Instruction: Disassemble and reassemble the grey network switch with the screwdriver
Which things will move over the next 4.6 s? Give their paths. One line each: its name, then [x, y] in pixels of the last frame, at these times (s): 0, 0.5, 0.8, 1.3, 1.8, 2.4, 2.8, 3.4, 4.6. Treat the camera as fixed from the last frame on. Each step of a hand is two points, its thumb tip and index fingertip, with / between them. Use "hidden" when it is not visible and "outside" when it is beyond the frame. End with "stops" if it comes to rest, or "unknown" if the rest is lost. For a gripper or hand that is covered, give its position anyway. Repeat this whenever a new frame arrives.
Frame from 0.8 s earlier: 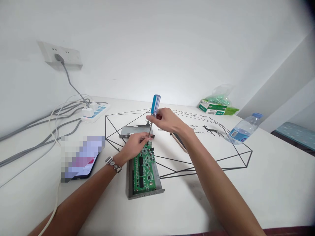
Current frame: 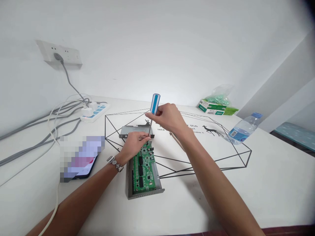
right hand: [148, 115]/[160, 120] [147, 116]/[154, 120] [145, 118]/[154, 121] [147, 127]/[151, 125] [150, 128]/[149, 127] [149, 129]/[148, 129] [148, 130]/[150, 129] [149, 130]/[149, 128] [148, 130]/[147, 128]

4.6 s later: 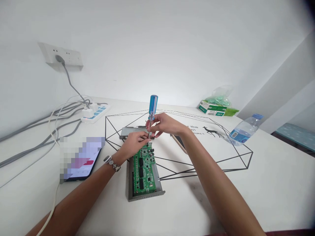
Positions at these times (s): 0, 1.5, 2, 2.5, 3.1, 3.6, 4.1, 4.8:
blue-handled screwdriver: [151, 117] [152, 117] [156, 111] [155, 109] [153, 109] [141, 114] [150, 121] [149, 120]
grey switch chassis with green circuit board: [144, 170] [144, 170] [144, 170] [144, 170] [144, 170] [146, 171] [150, 171] [151, 172]
left hand: [152, 139]/[152, 139] [151, 139]/[151, 140] [148, 140]/[147, 139] [137, 142]/[135, 142] [121, 147]/[123, 145] [138, 155]/[136, 146] [141, 156]/[141, 146] [141, 156]/[142, 146]
right hand: [148, 131]/[148, 129] [149, 131]/[149, 129] [150, 122]/[151, 124] [149, 112]/[149, 116] [146, 115]/[148, 120] [137, 121]/[137, 123] [144, 130]/[145, 129] [142, 129]/[142, 127]

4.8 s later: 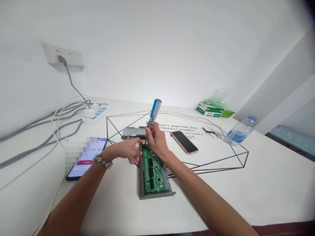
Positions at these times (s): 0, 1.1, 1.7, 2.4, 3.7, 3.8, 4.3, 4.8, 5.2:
left hand: [144, 156]/[144, 146] [149, 144]/[149, 146] [149, 144]/[148, 148] [148, 144]/[148, 147] [148, 142]/[147, 145] stops
right hand: [146, 129]/[146, 127] [146, 126]/[152, 126] [146, 119]/[155, 126] [146, 120]/[152, 125] [146, 119]/[151, 120] [147, 119]/[151, 122] [147, 121]/[151, 124] [147, 121]/[150, 122] [146, 120]/[152, 120]

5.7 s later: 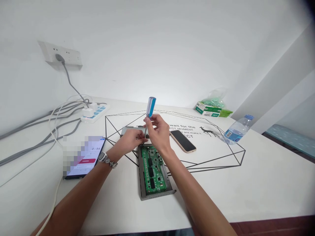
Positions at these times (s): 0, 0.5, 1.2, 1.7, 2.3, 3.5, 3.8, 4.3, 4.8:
blue-handled screwdriver: [149, 118] [147, 117] [147, 118] [148, 118] [148, 118] [171, 116] stops
left hand: [148, 140]/[144, 142] [148, 140]/[142, 141] [148, 140]/[145, 141] [147, 141]/[144, 143] [146, 140]/[144, 143] [144, 141]/[142, 142] [143, 142]/[141, 142] [126, 145]/[128, 144] [127, 147]/[123, 146]
right hand: [146, 118]/[147, 119] [144, 128]/[145, 130] [144, 130]/[145, 132] [143, 130]/[146, 128] [144, 130]/[145, 131] [162, 119]/[160, 123] [160, 119]/[159, 123] stops

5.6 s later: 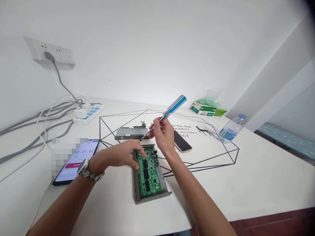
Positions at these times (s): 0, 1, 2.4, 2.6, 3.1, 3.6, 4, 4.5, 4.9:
blue-handled screwdriver: [165, 115] [177, 113] [155, 119] stops
grey switch chassis with green circuit board: [150, 173] [141, 184] [151, 172] stops
left hand: [137, 166]/[143, 157] [162, 164]/[157, 159] [143, 145]/[140, 149] [146, 144]/[146, 144] [149, 140]/[151, 143] [148, 140]/[151, 142] [150, 140]/[151, 142] [149, 140]/[152, 139] [149, 139]/[153, 140]
right hand: [155, 118]/[155, 122] [167, 115]/[165, 118] [148, 125]/[147, 129] [147, 126]/[145, 129] [149, 121]/[156, 125] [147, 120]/[154, 125] [149, 120]/[154, 125] [149, 120]/[150, 121] [146, 120]/[156, 125]

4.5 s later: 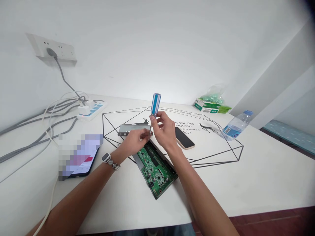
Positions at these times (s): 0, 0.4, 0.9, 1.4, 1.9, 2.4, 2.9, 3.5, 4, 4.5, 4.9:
right hand: [152, 117]/[153, 117] [149, 116]/[159, 121] [151, 117]/[153, 119] [150, 116]/[150, 118] [151, 117]/[151, 118] [151, 118]/[151, 116] [149, 121]/[149, 123] [152, 124]/[149, 125] [150, 125]/[149, 127] [148, 126]/[153, 131] [148, 126]/[152, 127]

